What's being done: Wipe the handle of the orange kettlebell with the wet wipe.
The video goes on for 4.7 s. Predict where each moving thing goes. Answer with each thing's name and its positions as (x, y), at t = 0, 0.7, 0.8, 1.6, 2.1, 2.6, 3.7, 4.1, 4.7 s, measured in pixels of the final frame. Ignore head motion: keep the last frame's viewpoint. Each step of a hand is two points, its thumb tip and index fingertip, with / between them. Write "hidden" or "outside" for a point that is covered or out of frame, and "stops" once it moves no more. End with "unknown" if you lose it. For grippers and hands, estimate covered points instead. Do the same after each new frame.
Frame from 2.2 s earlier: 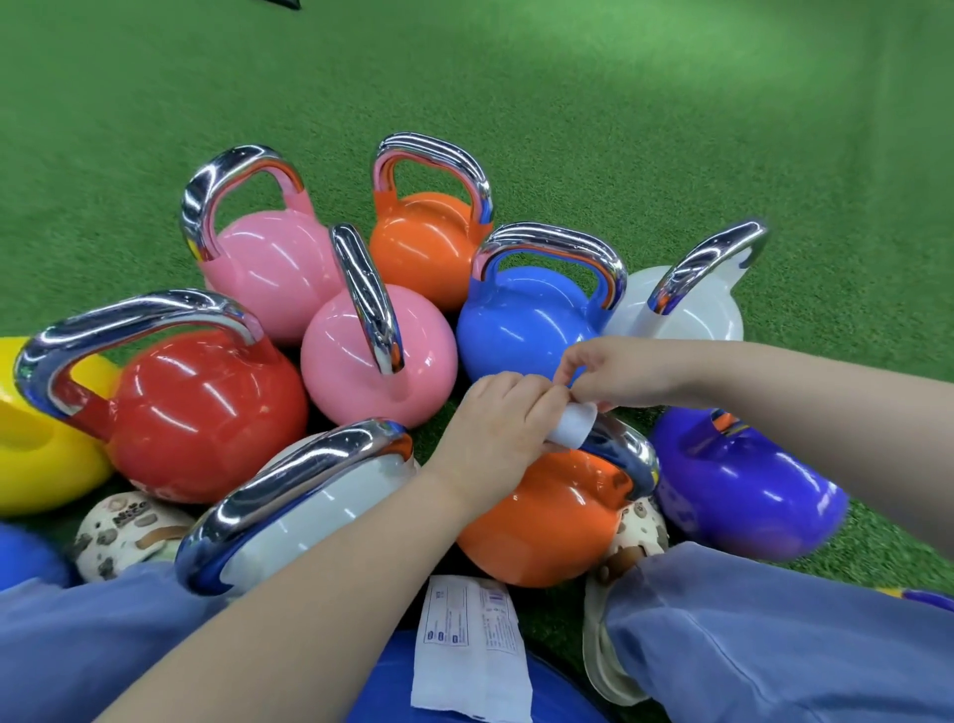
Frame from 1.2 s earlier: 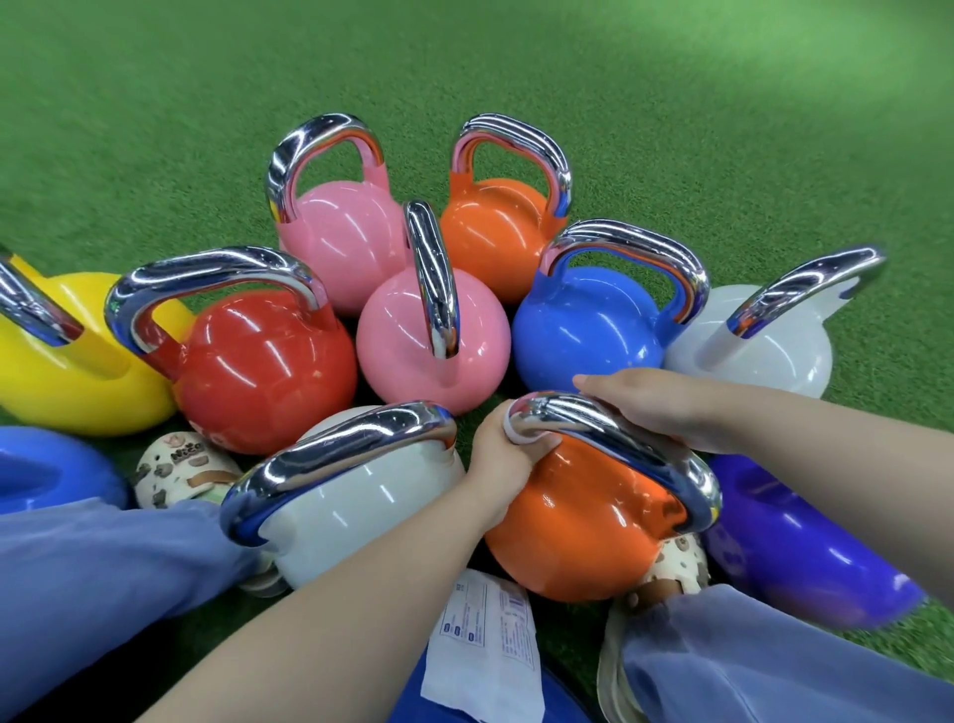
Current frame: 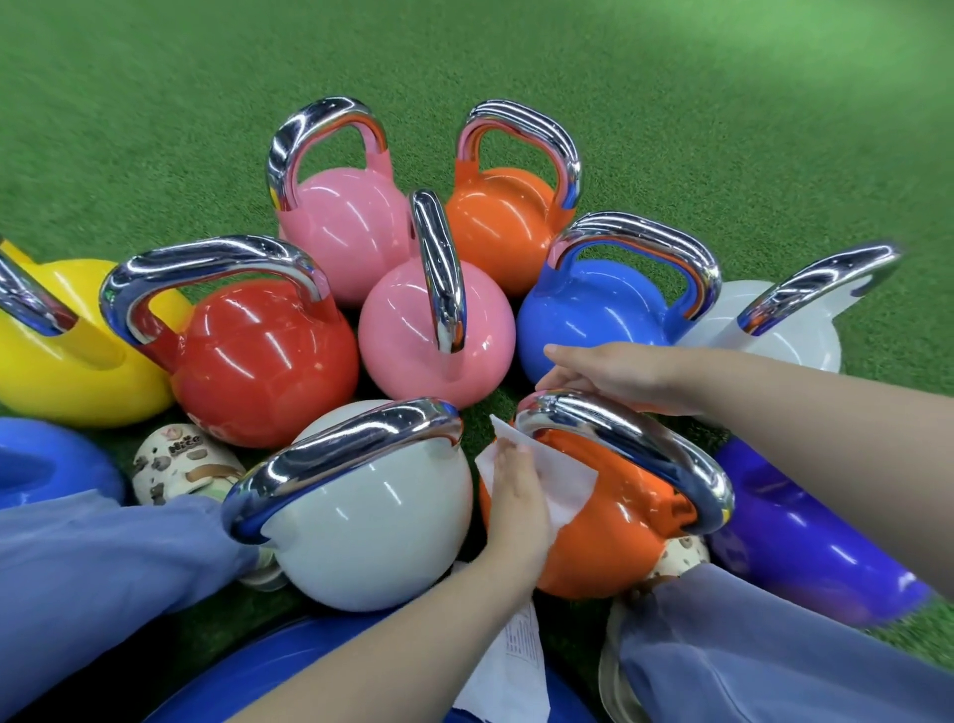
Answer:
white wet wipe: (546, 477) (533, 449) (537, 442) (525, 410) (557, 393) (606, 429) (632, 436) (694, 484) (649, 458)
left hand: (523, 432)/(525, 439) (519, 364)/(540, 399) (511, 383)/(546, 406) (513, 409)/(557, 419) (552, 403)/(592, 402) (599, 482)/(612, 446) (647, 485)/(617, 439) (706, 519)/(685, 452) (620, 477)/(602, 389)
right hand: (538, 349)/(530, 404) (532, 350)/(534, 426) (528, 348)/(530, 430) (524, 355)/(532, 432) (561, 344)/(546, 409) (614, 414)/(619, 432) (668, 432)/(650, 454) (702, 427)/(674, 433) (657, 384)/(641, 414)

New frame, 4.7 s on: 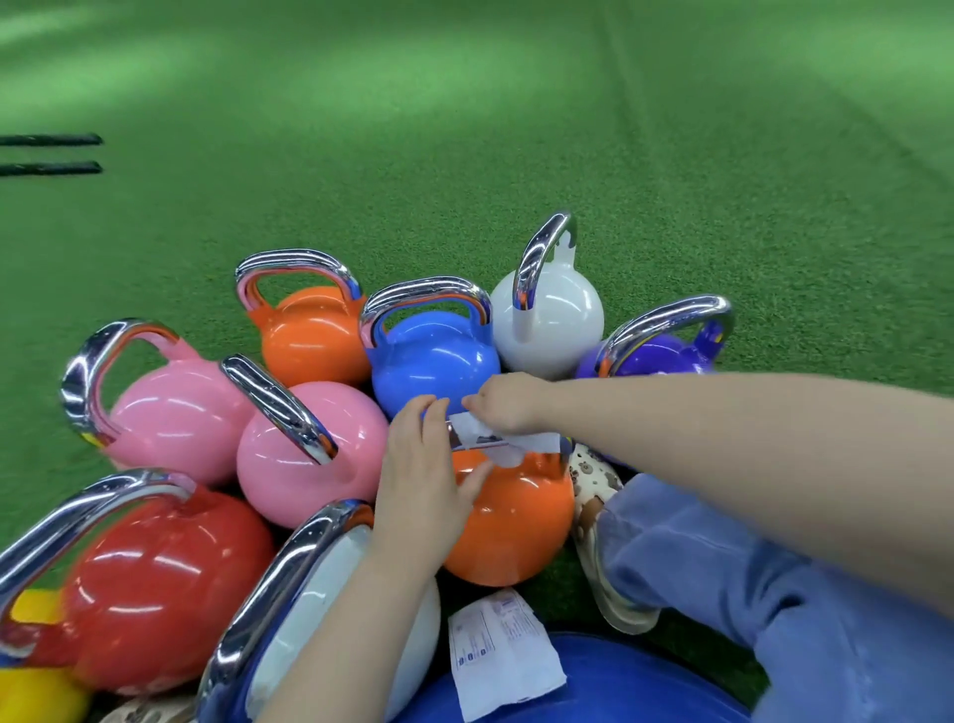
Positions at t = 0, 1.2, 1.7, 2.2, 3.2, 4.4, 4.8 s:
white wet wipe: (504, 435) (525, 434) (557, 441) (546, 479) (534, 459) (559, 461) (555, 437)
left hand: (488, 462)/(441, 414) (486, 516)/(484, 473) (489, 518)/(486, 473) (488, 523)/(487, 484) (504, 517)/(508, 464) (540, 459)/(551, 451) (560, 467)/(580, 446)
right hand: (476, 385)/(480, 411) (517, 388)/(529, 419) (550, 419)/(543, 425) (580, 454)/(568, 452) (539, 451)/(562, 459) (564, 455)/(546, 456) (565, 415)/(546, 423)

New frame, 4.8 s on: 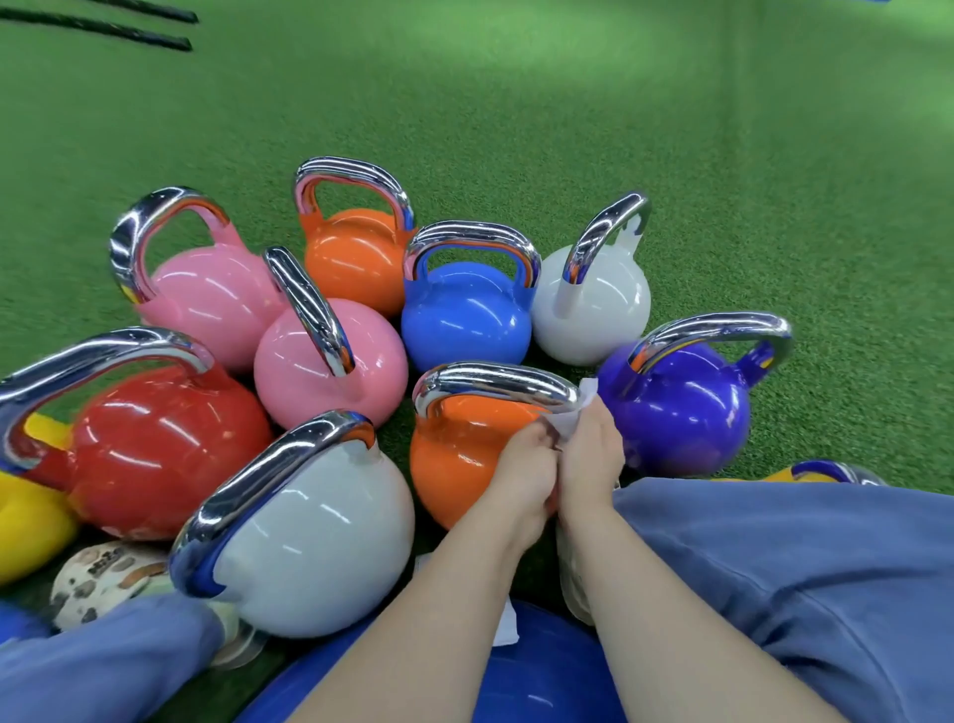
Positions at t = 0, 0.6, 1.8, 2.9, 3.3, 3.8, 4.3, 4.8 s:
white wet wipe: (572, 410) (554, 407) (534, 388) (563, 390) (500, 379) (430, 416) (424, 420) (427, 403)
left hand: (568, 440)/(596, 424) (537, 476)/(527, 452) (530, 424)/(549, 406) (516, 375)/(535, 368) (468, 387)/(467, 355) (451, 407)/(428, 395) (432, 426)/(437, 422) (464, 403)/(443, 375)
right hand: (589, 391)/(566, 395) (584, 399)/(573, 401) (509, 392)/(534, 381) (533, 359)/(522, 354) (481, 358)/(483, 380) (423, 356)/(448, 381) (423, 347)/(435, 381) (434, 345)/(445, 379)

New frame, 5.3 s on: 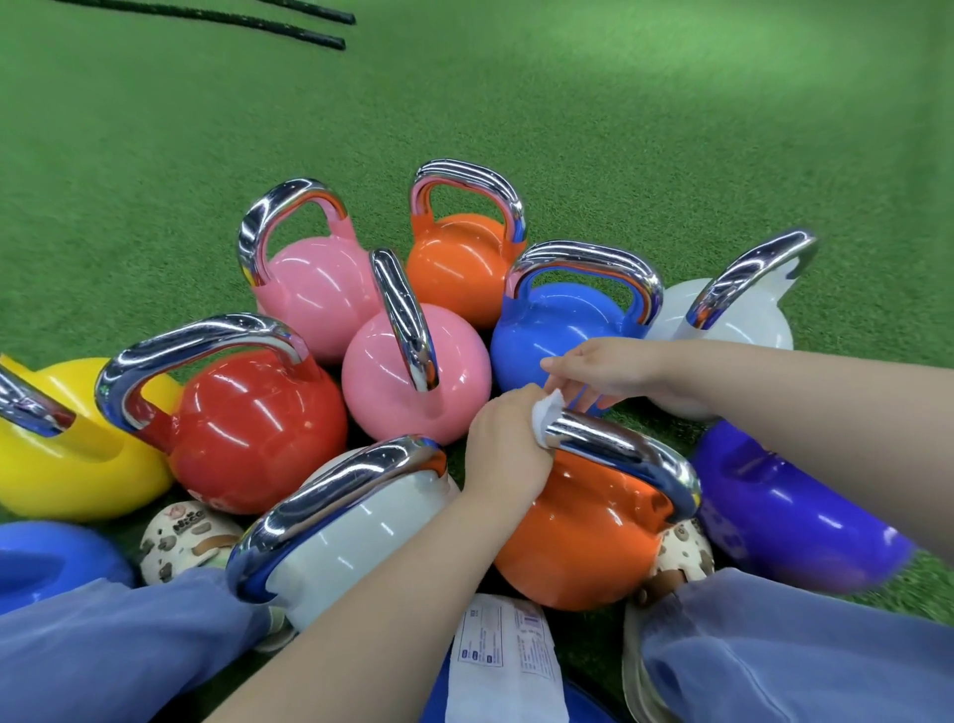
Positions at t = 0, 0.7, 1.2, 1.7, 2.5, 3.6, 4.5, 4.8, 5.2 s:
white wet wipe: (546, 419) (622, 434) (563, 444) (560, 431) (721, 556) (681, 476) (664, 472) (640, 461) (536, 417)
left hand: (552, 411)/(542, 427) (641, 537)/(570, 420) (566, 479)/(578, 465) (580, 461)/(608, 445) (707, 551)/(734, 505) (685, 555)/(703, 506) (671, 413)/(638, 416) (641, 412)/(595, 438) (505, 396)/(533, 409)
right hand: (536, 363)/(546, 405) (589, 366)/(583, 363) (555, 434)/(574, 412) (582, 461)/(571, 407) (682, 509)/(681, 500) (666, 478)/(629, 470) (634, 441)/(631, 449) (610, 430)/(641, 436) (533, 395)/(537, 415)

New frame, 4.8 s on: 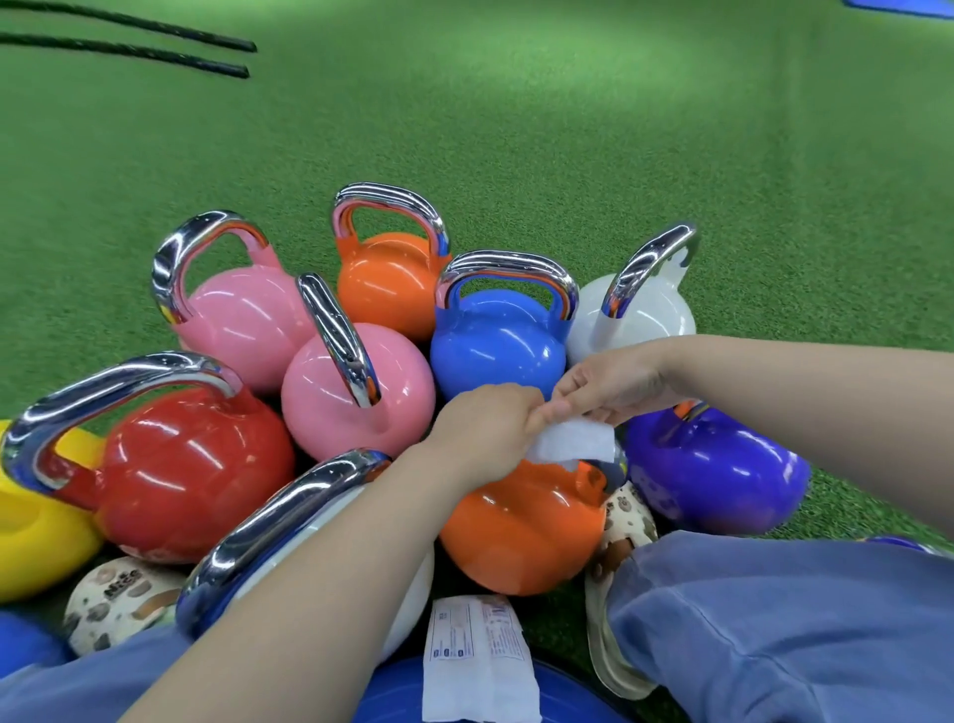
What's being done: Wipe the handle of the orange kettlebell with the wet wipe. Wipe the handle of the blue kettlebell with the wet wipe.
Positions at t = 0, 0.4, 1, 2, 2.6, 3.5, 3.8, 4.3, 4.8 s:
white wet wipe: (571, 441) (475, 416) (453, 450) outside outside outside outside outside outside
left hand: (566, 398)/(530, 428) (445, 400)/(472, 410) (431, 453)/(448, 454) outside outside outside outside outside outside
right hand: (542, 418)/(568, 418) (469, 396)/(476, 414) (419, 395)/(443, 412) outside outside outside outside outside outside

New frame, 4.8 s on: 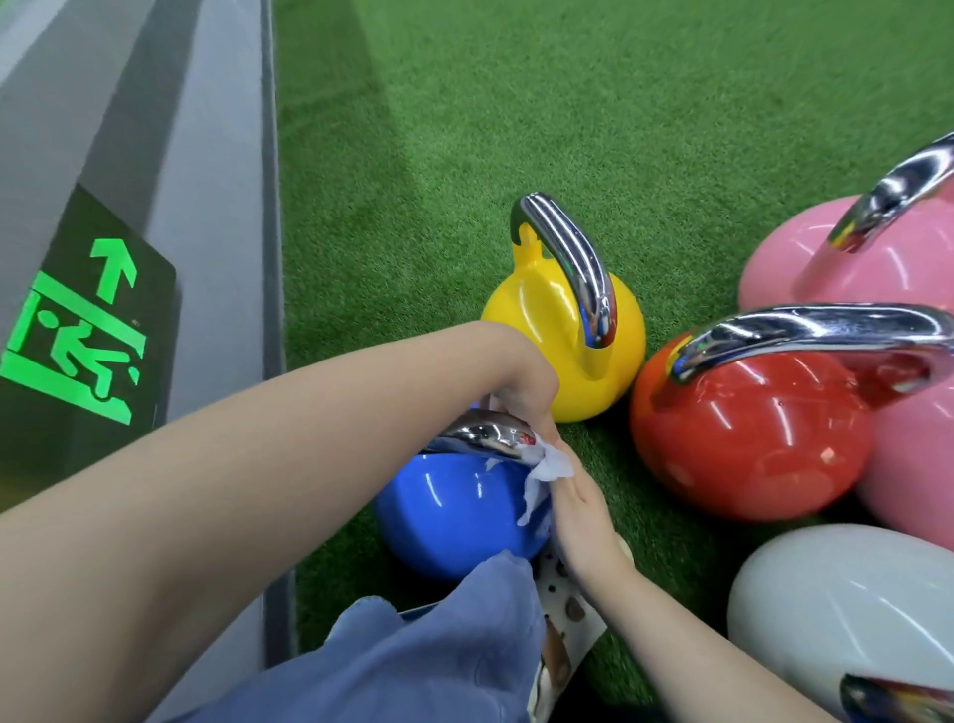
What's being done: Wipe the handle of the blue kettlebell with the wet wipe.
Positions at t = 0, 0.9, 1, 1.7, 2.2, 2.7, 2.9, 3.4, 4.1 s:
white wet wipe: (541, 470) (519, 468) (520, 465) (521, 444) (474, 435) (440, 398) (492, 445) (329, 435) (401, 434)
left hand: (562, 444)/(510, 434) (555, 455)/(519, 432) (564, 436)/(523, 431) (482, 497)/(504, 478) (457, 498)/(457, 520) (459, 446)/(480, 400) (439, 451)/(449, 409) (378, 446)/(391, 385) (425, 436)/(393, 373)
right hand: (548, 463)/(524, 440) (519, 479)/(520, 455) (509, 476)/(527, 445) (492, 468)/(469, 429) (472, 430)/(470, 435) (473, 448)/(458, 426) (472, 478)/(456, 400) (428, 464)/(403, 437) (420, 469)/(398, 413)

